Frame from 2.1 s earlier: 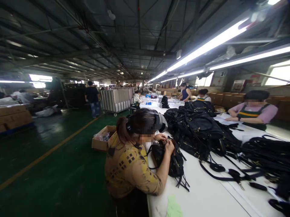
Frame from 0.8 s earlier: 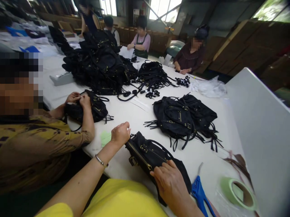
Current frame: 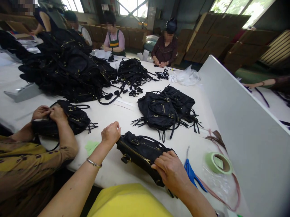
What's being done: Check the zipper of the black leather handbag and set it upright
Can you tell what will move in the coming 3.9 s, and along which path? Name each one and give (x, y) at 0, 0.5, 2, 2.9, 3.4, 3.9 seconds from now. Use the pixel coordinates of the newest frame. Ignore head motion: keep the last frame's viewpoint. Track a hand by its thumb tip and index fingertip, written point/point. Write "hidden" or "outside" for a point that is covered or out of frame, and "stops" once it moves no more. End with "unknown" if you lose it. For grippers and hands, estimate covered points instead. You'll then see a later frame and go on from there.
black leather handbag: (143, 157) (146, 160) (163, 169) (162, 162) (162, 163) (159, 161)
left hand: (119, 128)/(118, 128) (120, 129)/(118, 129) (147, 158)/(154, 159) (197, 192)/(193, 192) outside (195, 215)/outside
right hand: (156, 161)/(159, 168) (186, 201)/(183, 187) (220, 199)/(201, 201) (220, 208)/(200, 209) (215, 205)/(197, 197) (207, 208)/(190, 188)

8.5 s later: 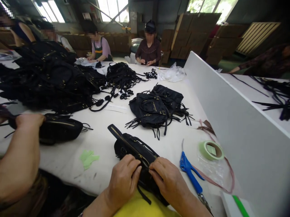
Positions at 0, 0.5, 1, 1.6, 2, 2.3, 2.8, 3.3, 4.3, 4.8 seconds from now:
black leather handbag: (141, 162) (142, 161) (144, 161) (146, 160) (145, 162) (144, 161) (142, 162) (144, 159) (143, 172) (142, 170)
left hand: (139, 168)/(142, 162) (139, 160)/(140, 158) (137, 157)/(140, 157) (144, 173)/(149, 172) (143, 176)/(145, 181) (142, 175)/(143, 179) (140, 175)/(141, 180) (144, 159)/(143, 165) (176, 168)/(174, 167) (175, 166)/(172, 165)
right hand: (154, 170)/(150, 172) (156, 166)/(151, 169) (160, 164)/(154, 167) (167, 169)/(166, 167) (159, 172)/(164, 180) (162, 174)/(165, 182) (159, 171)/(163, 182) (159, 171)/(163, 181) (150, 176)/(155, 186) (149, 175)/(153, 184)

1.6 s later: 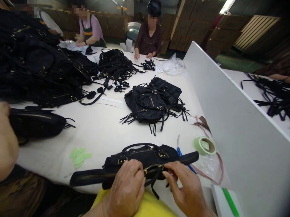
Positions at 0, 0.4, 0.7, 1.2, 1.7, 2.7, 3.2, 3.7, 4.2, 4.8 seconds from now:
black leather handbag: (143, 163) (141, 163) (140, 162) (138, 163) (140, 162) (138, 174) (138, 172) (140, 170) (139, 162) (140, 152)
left hand: (140, 177)/(145, 176) (139, 181)/(141, 185) (138, 179)/(139, 183) (135, 178)/(137, 183) (141, 162)/(139, 169) (174, 169)/(171, 167) (173, 167)/(170, 166) (153, 154)/(149, 154) (116, 167)/(121, 165) (116, 164)/(123, 160)
right hand: (165, 172)/(164, 170) (157, 174)/(161, 183) (160, 177)/(162, 185) (156, 174)/(161, 185) (156, 174)/(160, 184) (147, 180)/(152, 191) (145, 179)/(150, 188) (171, 178)/(166, 163) (182, 170)/(177, 169) (174, 171)/(168, 170)

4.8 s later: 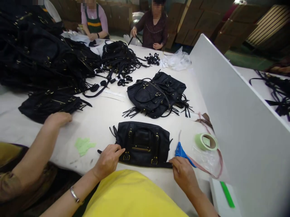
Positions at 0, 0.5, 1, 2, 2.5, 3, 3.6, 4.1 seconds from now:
black leather handbag: (142, 143) (141, 142) (140, 142) (141, 139) (140, 130) (139, 139) (136, 142) (134, 138)
left hand: (118, 154)/(125, 150) (136, 143)/(138, 131) (134, 142)/(137, 131) (120, 142)/(123, 143) (125, 104)/(123, 105) (125, 114)/(123, 116) (120, 121)/(119, 124) (177, 169)/(176, 150)
right hand: (174, 163)/(168, 162) (148, 143)/(146, 132) (149, 141)/(146, 132) (159, 153)/(158, 145) (166, 125)/(166, 121) (158, 126)/(159, 128) (161, 129)/(160, 128) (149, 110)/(146, 104)

